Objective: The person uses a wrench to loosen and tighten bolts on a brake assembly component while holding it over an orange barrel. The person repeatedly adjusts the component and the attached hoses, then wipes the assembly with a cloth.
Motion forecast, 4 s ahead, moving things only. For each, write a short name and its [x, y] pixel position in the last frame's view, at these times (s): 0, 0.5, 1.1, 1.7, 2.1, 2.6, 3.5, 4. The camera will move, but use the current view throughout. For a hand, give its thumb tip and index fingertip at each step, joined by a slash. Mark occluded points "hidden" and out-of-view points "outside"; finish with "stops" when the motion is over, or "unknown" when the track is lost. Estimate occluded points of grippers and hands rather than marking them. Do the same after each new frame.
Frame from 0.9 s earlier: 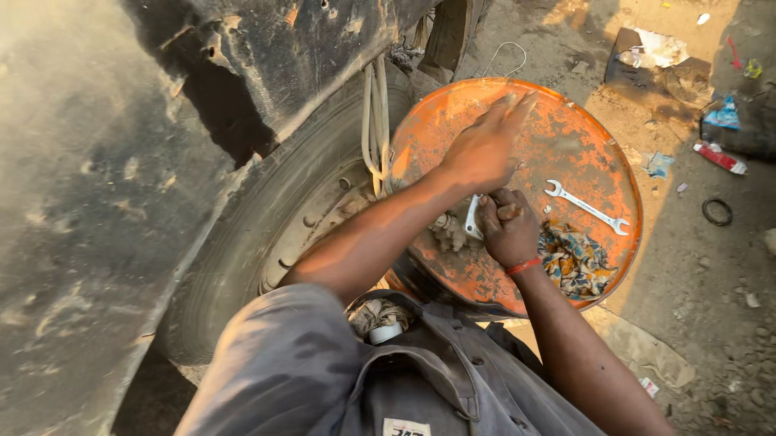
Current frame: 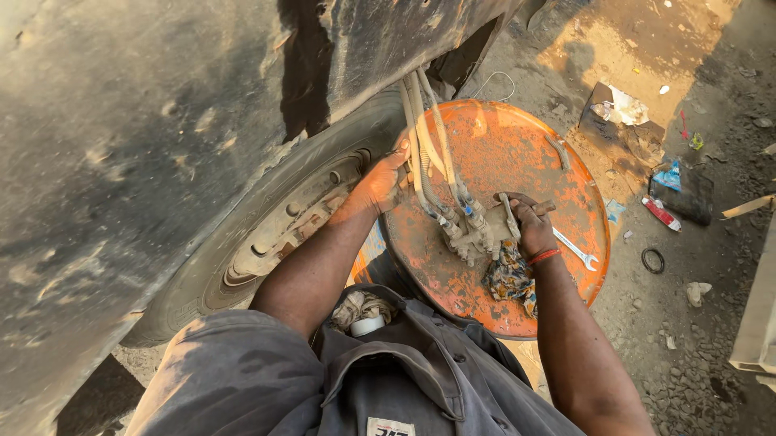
dirty metal brake valve assembly: [487, 229] [489, 226] [484, 224] [478, 226] [474, 231] [478, 223] [467, 235] [466, 236]
bundle of beige air hoses: [428, 143] [428, 143] [451, 139] [457, 149] [456, 152] [450, 145] [453, 162] [449, 155]
single ribbed beige hose: hidden [391, 136] hidden hidden [369, 178] hidden hidden hidden
left hand: [408, 142]/[426, 149] [376, 141]/[385, 142] [430, 199]/[431, 175] [429, 201]/[413, 193] [358, 193]/[361, 191] [92, 117]/[99, 107] [422, 221]/[423, 216] [424, 231]/[424, 217]
right hand: [515, 197]/[502, 192] [513, 191]/[499, 188] [512, 192]/[499, 187] [509, 196]/[497, 191] [504, 199]/[493, 194] [505, 192]/[493, 188] [502, 207]/[494, 201] [501, 208]/[493, 202]

